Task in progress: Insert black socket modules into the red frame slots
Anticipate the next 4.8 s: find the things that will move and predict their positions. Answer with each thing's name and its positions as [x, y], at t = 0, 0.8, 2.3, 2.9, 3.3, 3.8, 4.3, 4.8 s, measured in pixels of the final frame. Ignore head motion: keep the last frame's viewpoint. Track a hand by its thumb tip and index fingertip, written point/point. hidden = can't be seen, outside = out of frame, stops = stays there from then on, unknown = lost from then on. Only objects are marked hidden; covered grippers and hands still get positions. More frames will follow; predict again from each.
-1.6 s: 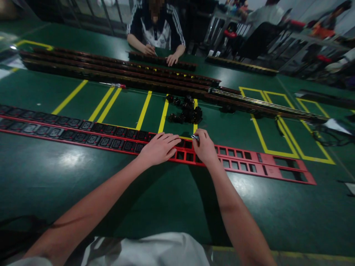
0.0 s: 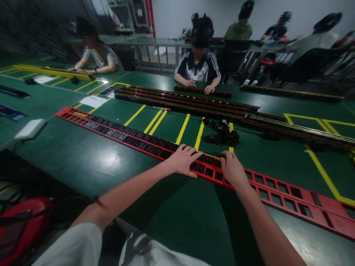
black socket module: [224, 156] [225, 162] [206, 162] [205, 162] [204, 162] hidden hidden hidden
black socket module: hidden hidden hidden hidden hidden hidden [226, 148] [210, 161]
left hand: [198, 177]/[202, 153] [197, 170]/[199, 152] [202, 162]/[206, 157] stops
right hand: [222, 157]/[220, 153] [222, 163]/[223, 159] [210, 163]/[204, 157] [209, 164]/[206, 160] [209, 164]/[206, 162] [218, 153]/[219, 142] [225, 153]/[225, 143] [218, 162]/[213, 152]

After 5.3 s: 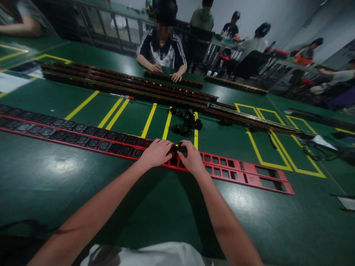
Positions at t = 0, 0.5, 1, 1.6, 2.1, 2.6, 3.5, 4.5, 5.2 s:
black socket module: [181, 149] [175, 150] [174, 151] [172, 153] [164, 156] [162, 158] [166, 157] hidden hidden
left hand: [172, 152]/[174, 147] [171, 152]/[172, 148] [170, 152]/[175, 149] [167, 151]/[175, 148] [163, 141]/[171, 142] [164, 141]/[170, 142] [168, 145]/[172, 145] [174, 152]/[178, 147] [174, 152]/[178, 146]
right hand: [180, 152]/[180, 147] [178, 151]/[175, 144] [178, 151]/[175, 146] [173, 157]/[174, 150] [163, 161]/[162, 152] [162, 163]/[161, 154] [162, 161]/[165, 163] [180, 141]/[179, 132] [184, 141]/[183, 135]

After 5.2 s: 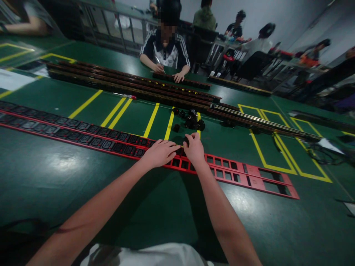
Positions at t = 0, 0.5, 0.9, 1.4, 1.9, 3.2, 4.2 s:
black socket module: [186, 140] [187, 138] [188, 137] [189, 136] [181, 160] [175, 159] [179, 158]
right hand: [186, 141]/[185, 135] [185, 139]/[182, 135] [187, 138]/[185, 131] [190, 137]/[186, 131] [180, 161]/[177, 156] [176, 164]/[175, 164] [181, 160]/[180, 164]

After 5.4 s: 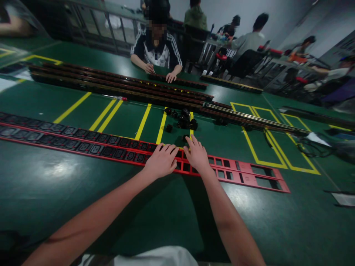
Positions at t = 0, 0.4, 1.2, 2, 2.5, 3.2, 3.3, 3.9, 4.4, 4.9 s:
black socket module: [186, 140] [189, 144] [190, 145] [187, 148] [193, 143] [192, 145] [192, 145] [180, 153] stops
left hand: [176, 159]/[179, 148] [176, 160]/[176, 158] [176, 160]/[175, 158] [176, 160]/[175, 157] [176, 159]/[175, 157] [176, 160]/[176, 157] [176, 160]/[175, 158] [176, 159]/[176, 159] [176, 159]/[177, 154] [174, 157]/[177, 155]
right hand: [186, 147]/[186, 138] [191, 146]/[190, 145] [189, 147]/[188, 143] [185, 148]/[186, 144] [193, 145]/[194, 140] [191, 146]/[188, 140] [192, 145]/[189, 139] [184, 152]/[179, 149] [183, 153]/[177, 150] [181, 154]/[177, 151]

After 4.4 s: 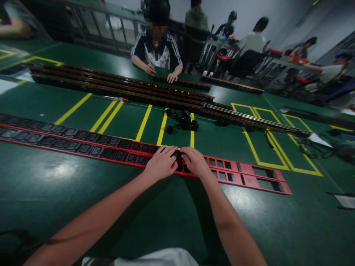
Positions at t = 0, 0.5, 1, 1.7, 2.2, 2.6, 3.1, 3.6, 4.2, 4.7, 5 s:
black socket module: hidden hidden hidden hidden hidden hidden hidden [193, 134] [198, 149] [190, 152] [189, 153]
right hand: [183, 155]/[178, 152] [182, 155]/[178, 153] [182, 155]/[177, 152] [181, 152]/[177, 151] [180, 149]/[179, 154] [180, 149]/[179, 153] [182, 148]/[181, 151] [192, 137]/[191, 131] [197, 149]/[195, 149] [187, 156]/[188, 148] [190, 154]/[185, 147]

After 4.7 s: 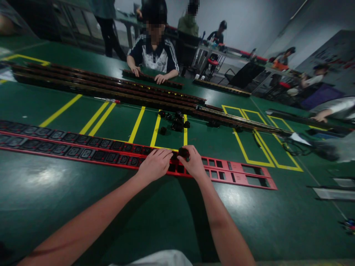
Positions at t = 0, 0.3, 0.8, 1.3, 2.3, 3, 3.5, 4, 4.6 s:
black socket module: [183, 153] [182, 153] [183, 154] [184, 155] [175, 162] stops
right hand: [180, 156]/[181, 149] [183, 154]/[178, 147] [183, 156]/[178, 151] [183, 157]/[180, 152] [176, 165]/[177, 164] [174, 166]/[175, 167] [173, 167]/[174, 166] [173, 168]/[174, 167] [176, 166]/[174, 164]

